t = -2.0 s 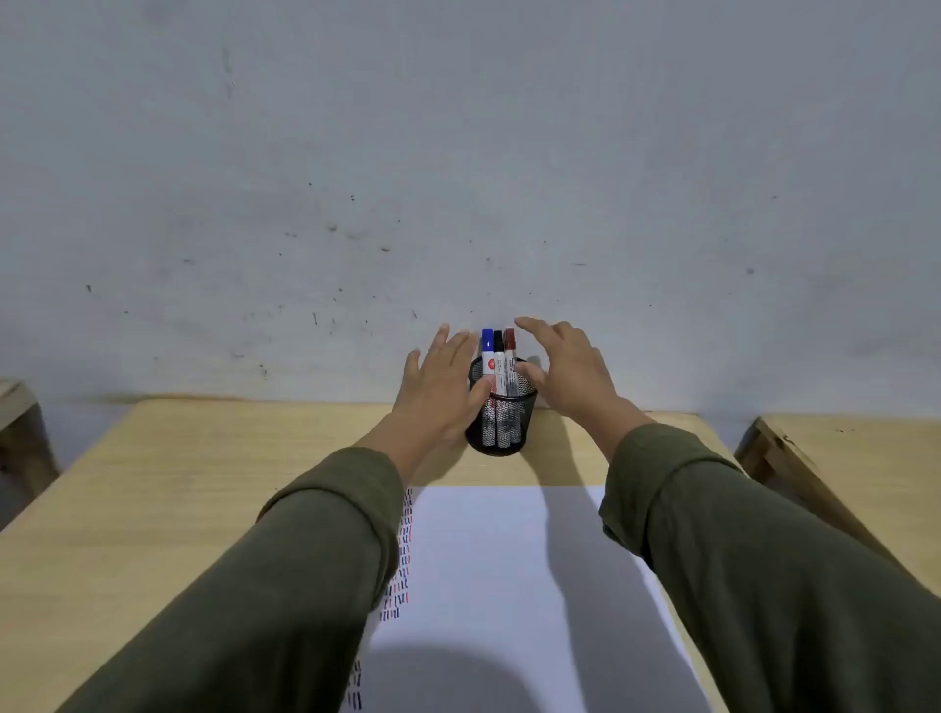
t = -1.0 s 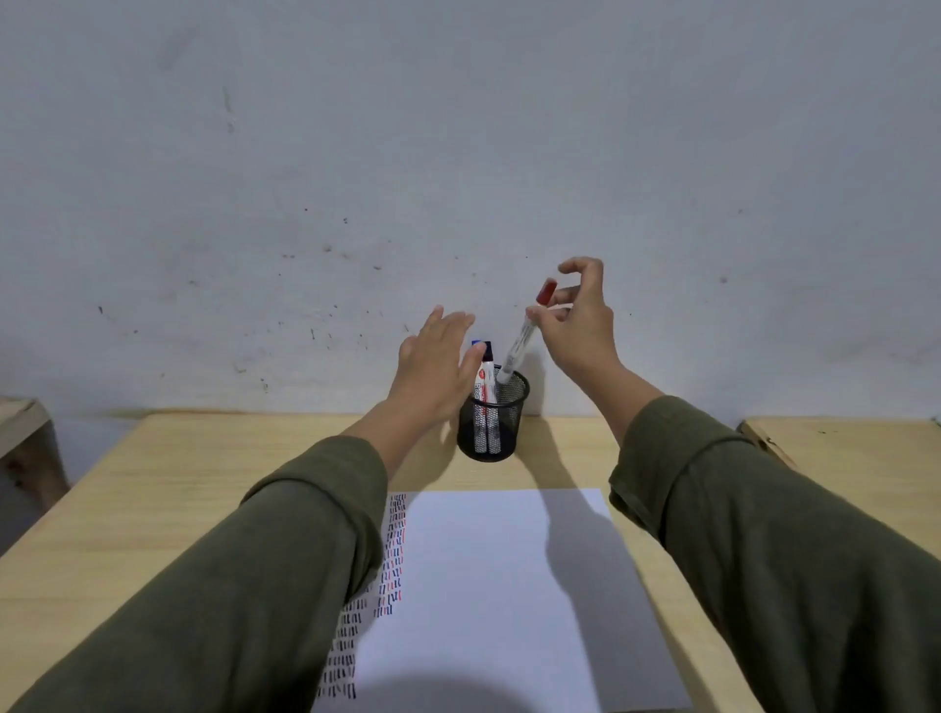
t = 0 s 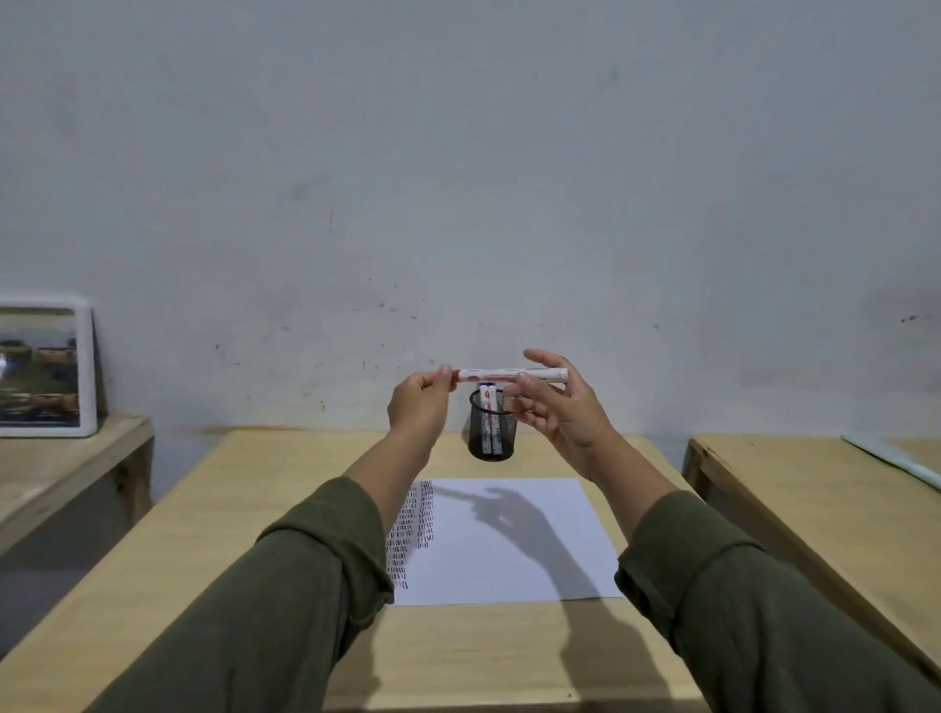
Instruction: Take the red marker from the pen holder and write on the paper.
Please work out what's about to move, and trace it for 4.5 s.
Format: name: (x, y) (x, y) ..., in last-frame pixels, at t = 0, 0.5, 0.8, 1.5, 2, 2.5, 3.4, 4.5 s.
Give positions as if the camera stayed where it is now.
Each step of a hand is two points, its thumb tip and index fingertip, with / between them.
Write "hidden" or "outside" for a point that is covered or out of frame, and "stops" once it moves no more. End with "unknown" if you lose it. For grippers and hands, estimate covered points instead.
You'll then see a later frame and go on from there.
red marker: (503, 375) (523, 388) (517, 395) (476, 477) (474, 512) (480, 521) (479, 524) (487, 433)
red marker cap: (453, 376) (470, 370) (463, 382) (376, 491) (375, 522) (373, 527) (373, 527) (423, 430)
left hand: (444, 363)/(457, 378) (462, 368)/(474, 354) (456, 375)/(467, 369) (377, 491)/(380, 488) (381, 523)/(375, 506) (401, 549)/(361, 502) (402, 549)/(362, 500) (415, 423)/(422, 424)
right hand: (518, 378)/(522, 356) (525, 362)/(504, 376) (512, 371)/(496, 386) (452, 481)/(447, 470) (448, 506)/(440, 506) (446, 527)/(443, 531) (448, 531)/(445, 536) (454, 425)/(444, 426)

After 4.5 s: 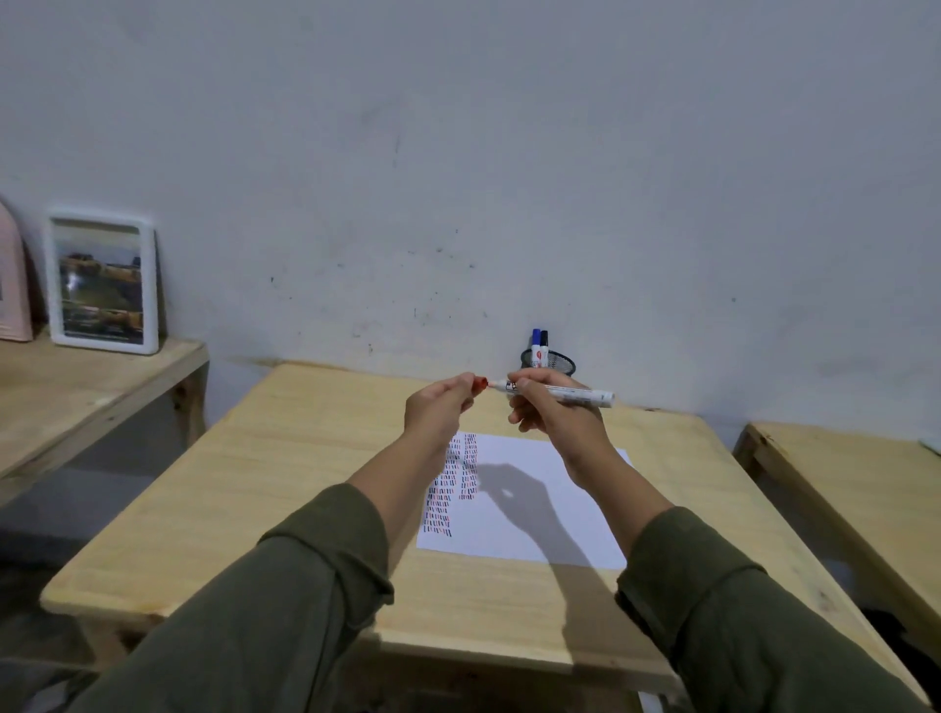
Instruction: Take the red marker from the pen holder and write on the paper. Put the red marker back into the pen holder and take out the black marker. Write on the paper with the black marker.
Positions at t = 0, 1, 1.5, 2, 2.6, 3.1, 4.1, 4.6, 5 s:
red marker: (553, 394) (541, 387) (587, 321) (561, 338) (552, 355) stops
black marker: (544, 357) (544, 357) (544, 357) (544, 357) (544, 357) (547, 365) (567, 396) (578, 381) (556, 378)
red marker cap: (479, 384) (491, 355) (604, 293) (567, 318) (553, 337) stops
black marker cap: (544, 338) (544, 338) (544, 338) (544, 338) (544, 338) (550, 337) (535, 350) (515, 356) (494, 351)
left hand: (472, 375)/(478, 377) (484, 344)/(493, 345) (539, 334)/(521, 325) (540, 359)/(522, 345) (540, 362)/(524, 346) (540, 362)/(524, 346) (535, 336)/(545, 333) (514, 332)/(510, 350) (486, 342)/(499, 335)
right hand: (516, 382)/(506, 381) (558, 366)/(521, 374) (577, 337)/(611, 279) (559, 339)/(561, 308) (553, 353)/(549, 323) (545, 353)/(549, 329) (544, 358)/(550, 336) (555, 360)/(541, 359) (546, 351)/(527, 359)

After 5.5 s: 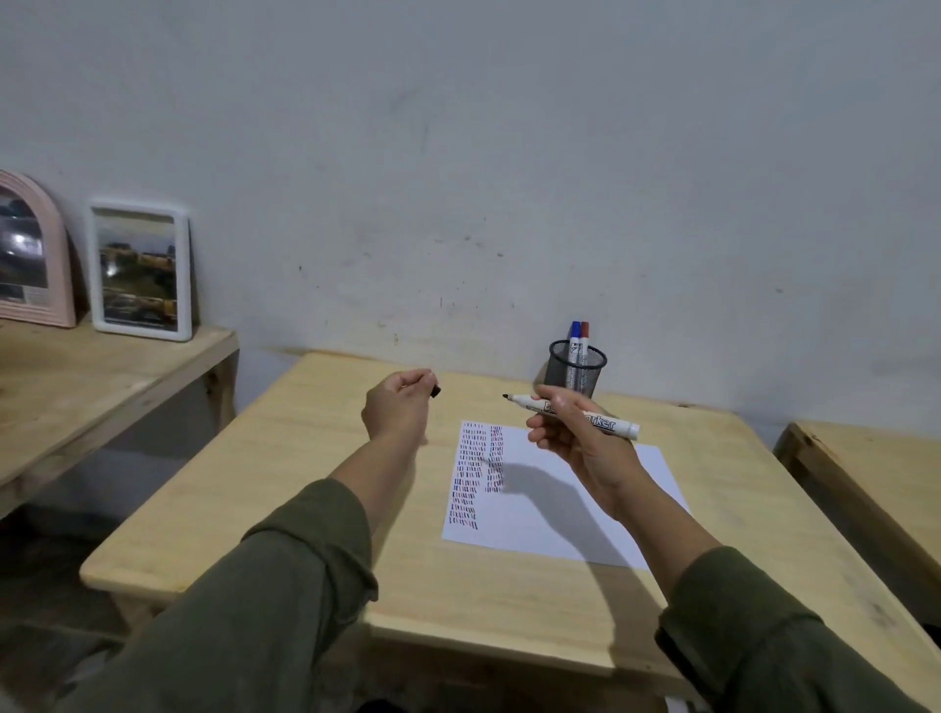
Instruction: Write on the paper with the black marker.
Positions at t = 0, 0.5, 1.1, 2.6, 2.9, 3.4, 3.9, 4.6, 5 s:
black marker: (573, 416) (557, 451) (557, 463) (561, 465) (563, 432) (582, 383) (593, 383) (588, 368) (613, 305)
black marker cap: (434, 391) (444, 447) (445, 452) (445, 451) (453, 444) (504, 378) (528, 377) (534, 345) (617, 270)
left hand: (426, 374)/(432, 372) (454, 451)/(448, 431) (464, 477)/(428, 435) (446, 455)/(444, 430) (449, 433)/(457, 432) (492, 376)/(500, 374) (525, 364)/(524, 374) (530, 339)/(528, 335) (565, 322)/(555, 315)
right hand: (552, 398)/(535, 392) (523, 441)/(525, 442) (527, 466)/(524, 468) (528, 467)/(524, 466) (532, 430)/(526, 427) (540, 382)/(533, 372) (549, 380)/(542, 369) (616, 351)/(572, 358) (604, 323)/(629, 277)

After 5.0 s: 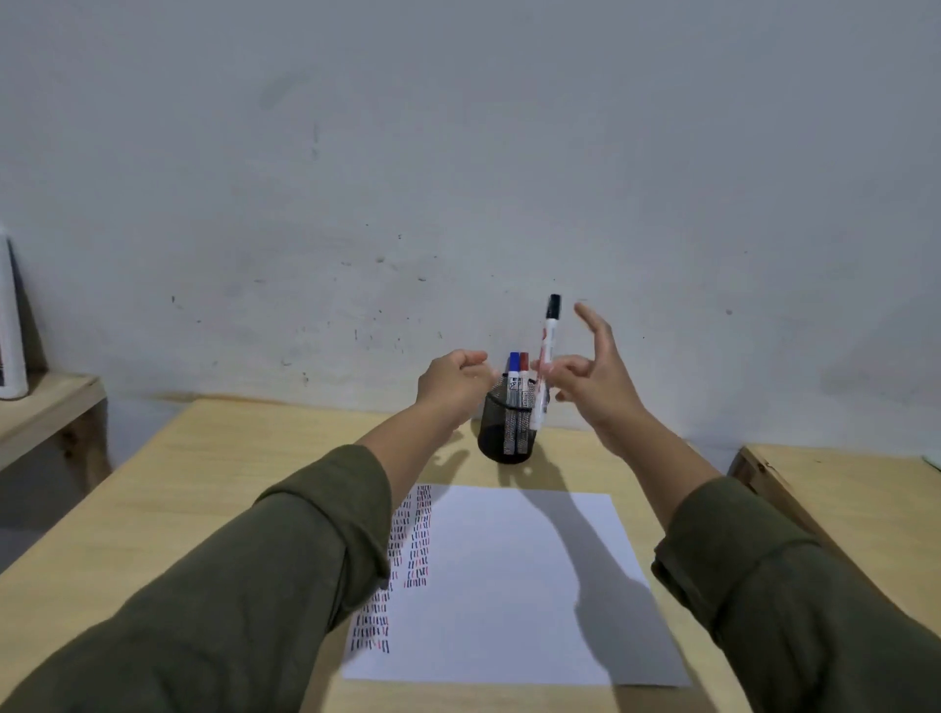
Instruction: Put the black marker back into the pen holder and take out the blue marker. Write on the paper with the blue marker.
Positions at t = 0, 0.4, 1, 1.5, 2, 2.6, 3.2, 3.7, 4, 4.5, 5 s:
black marker: (545, 362) (530, 345) (499, 392) (503, 401) stops
blue marker: (512, 403) (512, 403) (512, 403) (512, 398) (525, 346) (481, 418) (522, 441) (493, 475) (516, 521) (495, 565) (485, 579)
black marker cap: (553, 306) (541, 304) (500, 361) (509, 360) stops
blue marker cap: (513, 362) (513, 362) (513, 362) (514, 362) (535, 307) (440, 381) (439, 396) (396, 425) (334, 488) (340, 560) (345, 557)
left hand: (497, 365)/(487, 354) (507, 385)/(486, 364) (501, 394)/(489, 375) (500, 394)/(491, 374) (485, 344)/(484, 338) (436, 365)/(455, 370) (426, 377)/(451, 368) (377, 403)/(402, 413) (326, 458)/(346, 464) (341, 535)/(353, 532) (344, 534)/(345, 517)
right hand: (541, 368)/(568, 311) (528, 356)/(536, 289) (501, 388)/(495, 345) (511, 374)/(509, 352) (528, 325)/(557, 299) (487, 418)/(496, 362) (499, 391)/(476, 392) (463, 440)/(444, 439) (486, 488)/(470, 482) (469, 531)/(457, 525) (450, 554)/(448, 557)

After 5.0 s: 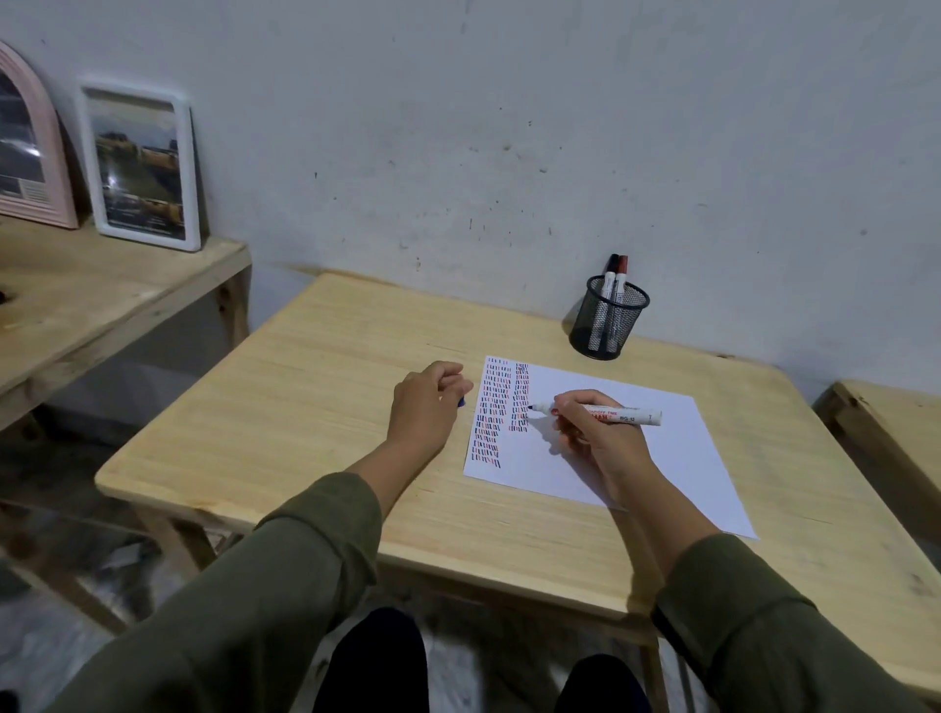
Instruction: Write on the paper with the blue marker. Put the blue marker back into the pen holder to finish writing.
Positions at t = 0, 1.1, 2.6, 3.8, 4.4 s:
blue marker: (595, 413) (593, 418) (635, 332) (679, 247) (641, 281)
blue marker cap: (462, 400) (458, 394) (565, 322) (708, 205) (651, 251)
left hand: (463, 380)/(461, 371) (480, 420)/(438, 367) (565, 306)/(567, 318) (618, 269)/(592, 256) (613, 292)/(598, 273)
right hand: (556, 403)/(556, 404) (554, 421)/(554, 423) (591, 319)/(577, 315) (670, 254)/(720, 188) (633, 285)/(648, 238)

